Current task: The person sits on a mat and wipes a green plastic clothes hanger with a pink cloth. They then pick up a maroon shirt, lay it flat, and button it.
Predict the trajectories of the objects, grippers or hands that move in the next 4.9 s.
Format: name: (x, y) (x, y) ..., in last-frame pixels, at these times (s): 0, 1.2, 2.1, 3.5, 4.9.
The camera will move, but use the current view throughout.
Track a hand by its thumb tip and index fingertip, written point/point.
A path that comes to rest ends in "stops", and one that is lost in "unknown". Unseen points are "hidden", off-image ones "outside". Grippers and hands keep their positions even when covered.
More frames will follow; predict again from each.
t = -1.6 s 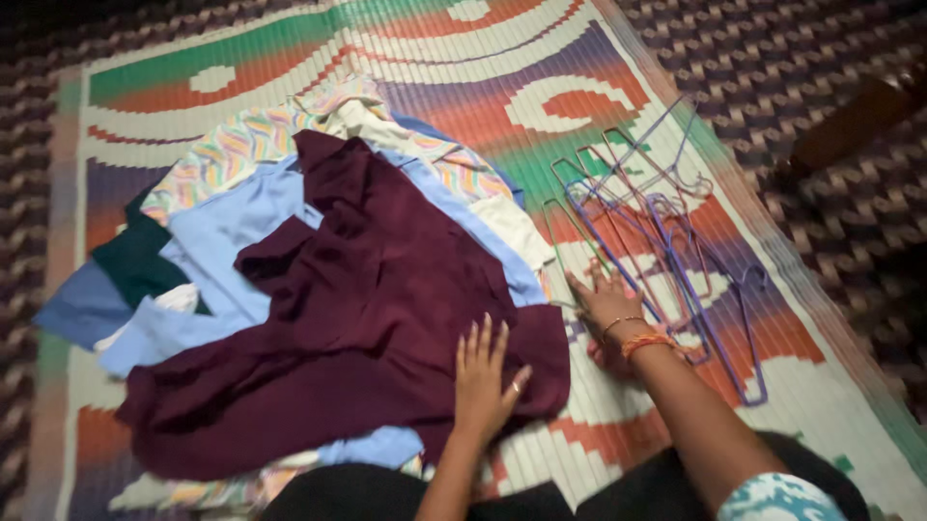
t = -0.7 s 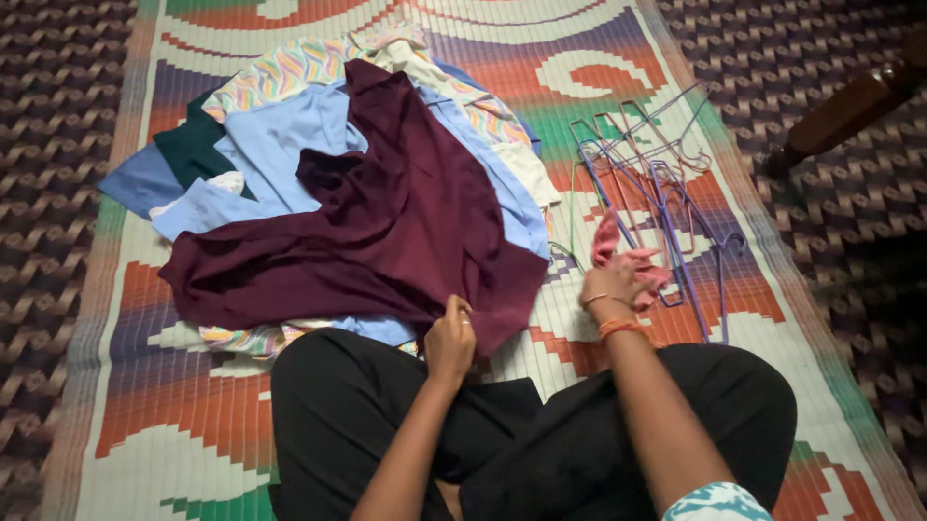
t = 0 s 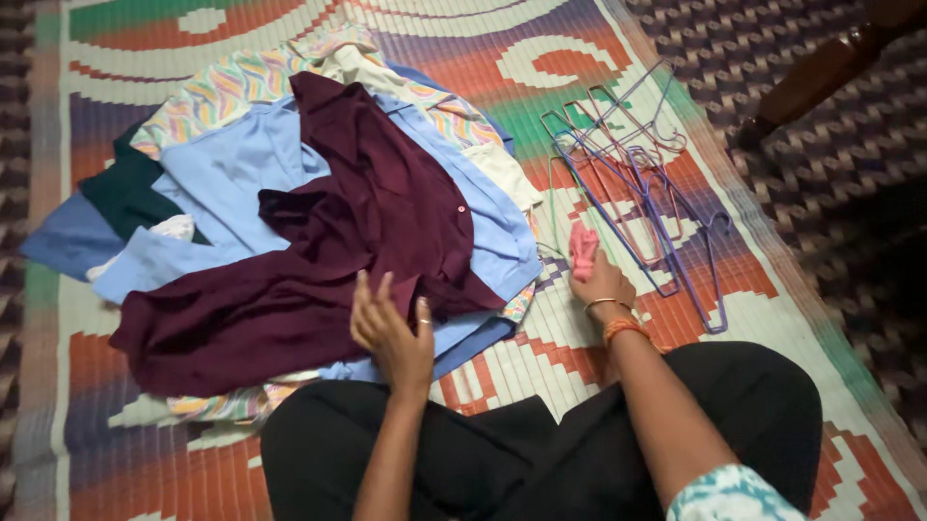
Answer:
green clothes hanger: (577, 253) (502, 315) (467, 343) (418, 321) (451, 336)
pink cloth: (582, 252) (477, 272) (511, 233) (424, 228) (481, 191)
maroon shirt: (362, 246) (342, 267) stops
left hand: (422, 303)/(386, 277) (458, 314)/(470, 322) (433, 343)/(453, 373) (385, 329)/(412, 356) (414, 320)/(432, 344)
right hand: (573, 278)/(595, 263) (485, 349)/(471, 309) (516, 249)/(515, 228) (452, 163)/(460, 190) (495, 218)/(506, 208)

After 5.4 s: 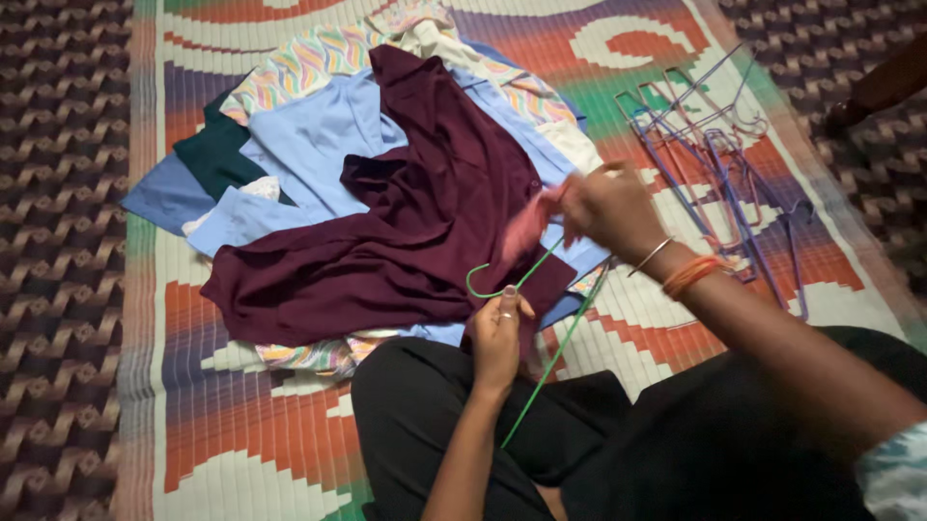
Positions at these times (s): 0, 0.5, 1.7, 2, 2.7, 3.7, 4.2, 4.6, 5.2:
green clothes hanger: (547, 311) (572, 327) (591, 327) (593, 331) (569, 314) (565, 312) (565, 314) (552, 309) (549, 313)
pink cloth: (536, 220) (494, 290) (666, 229) (654, 229) (540, 274) (700, 157) (652, 246) (632, 230) (616, 212)
left hand: (508, 293)/(525, 319) (517, 302)/(535, 331) (534, 314)/(554, 353) (531, 310)/(550, 352) (519, 301)/(537, 336) (508, 302)/(517, 336) (507, 305)/(517, 338) (496, 302)/(511, 334) (493, 304)/(510, 338)
right hand: (566, 194)/(580, 199) (522, 288)/(528, 277) (666, 164)/(662, 192) (629, 231)/(655, 218) (529, 262)/(542, 263) (722, 105)/(705, 126) (645, 212)/(617, 224) (680, 195)/(628, 200) (629, 178)/(600, 192)

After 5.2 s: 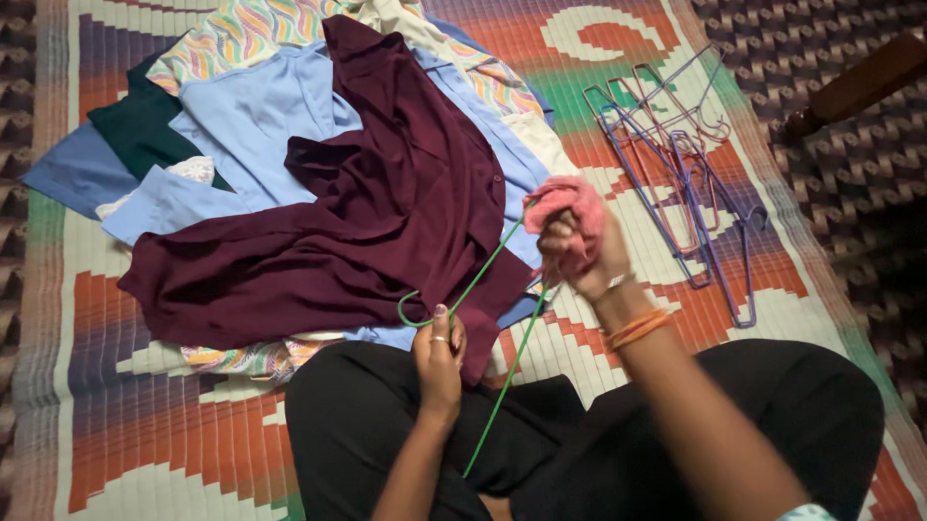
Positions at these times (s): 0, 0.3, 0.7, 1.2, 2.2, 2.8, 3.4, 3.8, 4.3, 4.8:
green clothes hanger: (495, 318) (478, 311) (501, 314) (514, 324) (511, 324) (520, 328) (514, 330) (526, 327) (506, 324) (513, 327)
pink cloth: (566, 214) (499, 322) (544, 198) (589, 236) (570, 264) (565, 229) (538, 201) (587, 227) (540, 197) (697, 113)
left hand: (437, 309)/(454, 344) (425, 301)/(444, 328) (450, 311)/(461, 347) (457, 314)/(468, 350) (451, 318)/(467, 355) (477, 323)/(483, 361) (470, 324)/(481, 357) (479, 318)/(484, 356) (457, 316)/(470, 352) (465, 320)/(476, 358)
right hand: (581, 178)/(550, 191) (538, 287)/(507, 303) (547, 179)/(550, 184) (593, 182)/(583, 211) (594, 202)/(568, 203) (573, 175)/(562, 194) (565, 161)/(558, 180) (594, 185)/(572, 206) (533, 193)/(540, 175) (712, 100)/(690, 106)

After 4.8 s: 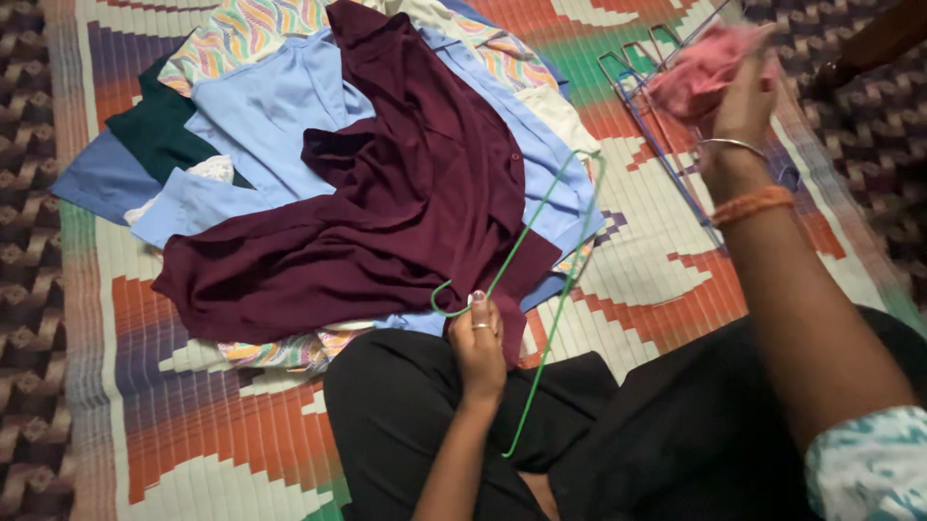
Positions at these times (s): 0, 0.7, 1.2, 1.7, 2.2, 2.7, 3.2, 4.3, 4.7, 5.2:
green clothes hanger: (527, 301) (548, 301) (537, 296) (518, 297) (524, 293) (498, 259) (540, 290) (517, 280) (525, 297) (533, 300)
pink cloth: (707, 72) (637, 151) (598, 156) (555, 289) (590, 195) (543, 236) (602, 207) (554, 258) (555, 276) (580, 202)
left hand: (479, 296)/(491, 333) (490, 291)/(494, 330) (493, 292)/(502, 330) (471, 290)/(485, 323) (475, 281)/(489, 310) (445, 263)/(470, 291) (487, 274)/(498, 311) (467, 263)/(484, 293) (478, 283)/(492, 311) (486, 273)/(498, 306)
right hand: (723, 58)/(699, 66) (651, 111)/(619, 134) (578, 157)/(575, 176) (561, 253)/(539, 268) (582, 185)/(564, 213) (542, 221)/(528, 249) (609, 171)/(588, 162) (550, 224)/(536, 230) (555, 244)/(547, 261) (610, 150)/(573, 178)

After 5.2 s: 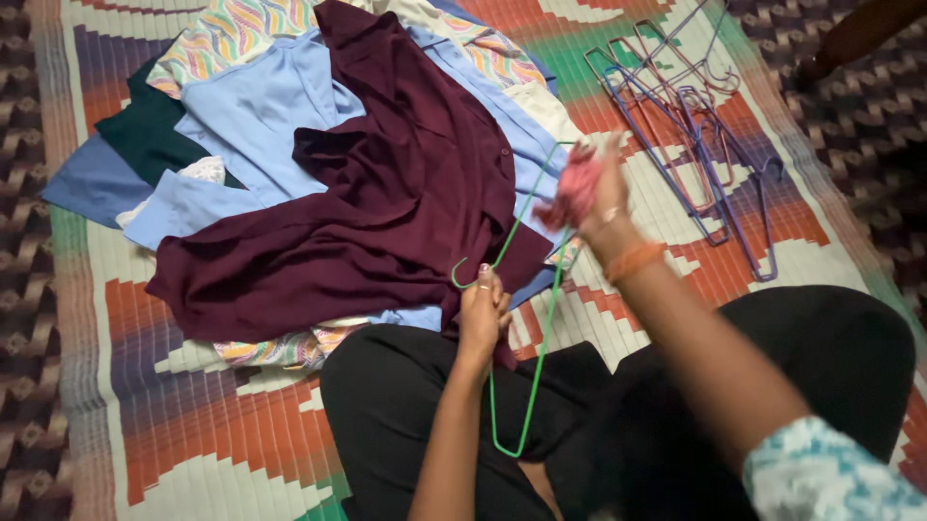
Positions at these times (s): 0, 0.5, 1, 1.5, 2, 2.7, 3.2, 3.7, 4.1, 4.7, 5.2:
green clothes hanger: (527, 289) (493, 280) (534, 231) (540, 281) (548, 280) (557, 270) (548, 272) (541, 274) (534, 284) (543, 278) (559, 269)
pink cloth: (574, 191) (515, 305) (548, 246) (556, 251) (543, 255) (499, 288) (582, 225) (548, 240) (565, 247) (575, 236) (487, 281)
left hand: (480, 263)/(492, 295) (435, 278)/(465, 298) (449, 274)/(385, 244) (471, 303)/(480, 307) (482, 309)/(489, 328) (480, 303)/(485, 315) (475, 301)/(484, 319) (463, 295)/(479, 315) (461, 302)/(472, 319) (475, 295)/(485, 314) (477, 294)/(482, 302)
right hand: (603, 137)/(567, 167) (544, 253)/(514, 274) (538, 230)/(560, 243) (560, 214)/(557, 237) (556, 225)/(548, 248) (505, 276)/(502, 270) (577, 222)/(573, 221) (554, 251)/(556, 230) (576, 253)/(563, 241) (579, 247)/(576, 229) (503, 298)/(491, 274)

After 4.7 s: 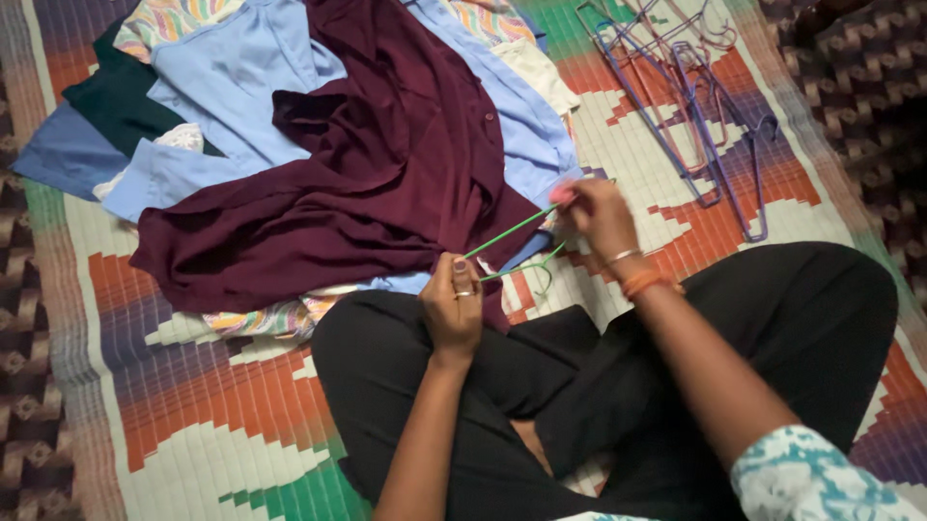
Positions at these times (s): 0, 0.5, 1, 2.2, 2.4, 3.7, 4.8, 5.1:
green clothes hanger: (529, 239) (544, 229) (532, 244) (494, 257) (502, 243) (502, 238) (517, 219) (518, 214)
pink cloth: (565, 195) (471, 243) (553, 209) (603, 188) (624, 165) (619, 167) (604, 188) (571, 212)
left hand: (459, 258)/(471, 278) (461, 257)/(468, 265) (464, 262)/(470, 275) (356, 285)/(386, 298) (351, 282)/(379, 295) (356, 280)/(383, 292) (374, 265)/(396, 280) (376, 263)/(398, 277)
right hand: (569, 207)/(566, 188) (488, 260)/(474, 236) (558, 221)/(548, 209) (613, 185)/(615, 176) (624, 158)/(627, 151) (614, 170)/(617, 179) (597, 189)/(585, 195) (569, 214)/(565, 221)

